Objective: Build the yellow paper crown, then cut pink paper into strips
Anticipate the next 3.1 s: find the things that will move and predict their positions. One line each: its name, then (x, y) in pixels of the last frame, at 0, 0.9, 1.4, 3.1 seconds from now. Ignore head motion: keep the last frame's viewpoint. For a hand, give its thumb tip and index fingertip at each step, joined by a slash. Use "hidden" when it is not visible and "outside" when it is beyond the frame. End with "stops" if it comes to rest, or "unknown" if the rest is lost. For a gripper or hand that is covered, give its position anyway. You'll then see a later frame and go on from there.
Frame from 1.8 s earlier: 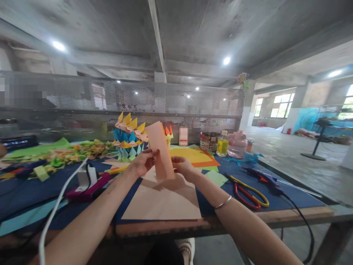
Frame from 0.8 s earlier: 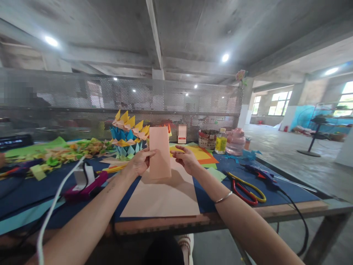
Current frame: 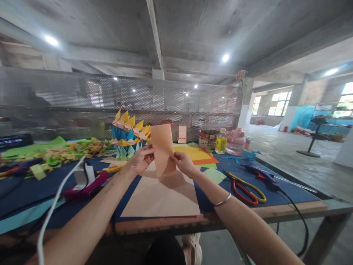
folded pink paper: (164, 150) (162, 146) (166, 163) (164, 154)
right hand: (168, 156)/(169, 158) (176, 148)/(176, 149) (180, 150)/(174, 149) (244, 190)/(244, 186)

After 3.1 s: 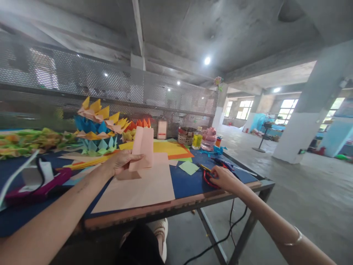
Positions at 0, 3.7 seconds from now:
folded pink paper: (142, 148) (154, 181)
left hand: (145, 154)/(146, 155) (144, 213)/(160, 193)

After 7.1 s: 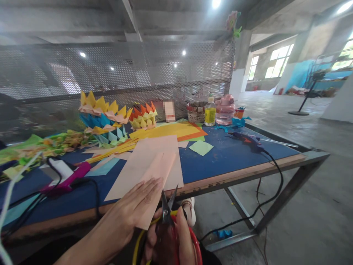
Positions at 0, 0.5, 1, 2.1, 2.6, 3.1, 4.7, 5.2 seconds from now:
folded pink paper: (154, 181) (152, 186) hidden (148, 190) (144, 197) (142, 197) (141, 204) (140, 211)
left hand: (144, 208)/(163, 187) (138, 219)/(162, 193) unknown
right hand: (181, 206)/(152, 219) (176, 211)/(146, 245) (185, 203)/(153, 220) (178, 209)/(153, 229) unknown

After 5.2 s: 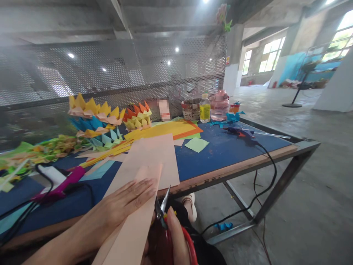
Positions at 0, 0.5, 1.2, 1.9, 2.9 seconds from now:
left hand: (138, 211)/(156, 191) (139, 216)/(156, 192) (136, 226)/(155, 198) (128, 230)/(152, 207) (137, 211)/(154, 190)
right hand: (154, 218)/(146, 213) (172, 202)/(144, 218) (174, 195)/(139, 227) (181, 196)/(149, 218) (178, 194)/(147, 218)

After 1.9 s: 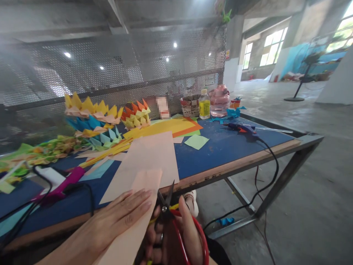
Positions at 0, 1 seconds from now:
left hand: (128, 229)/(151, 205) (137, 210)/(153, 189)

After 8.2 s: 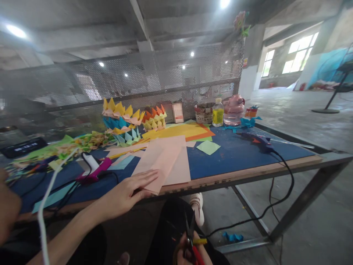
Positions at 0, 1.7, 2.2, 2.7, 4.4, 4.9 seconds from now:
folded pink paper: (163, 165) (163, 164) (157, 171) (164, 165) (163, 164) (167, 169)
left hand: (152, 191)/(161, 174) (167, 194)/(171, 174) (146, 203)/(148, 176) (164, 185)/(167, 170) (167, 193)/(167, 173) (169, 198)/(174, 182)

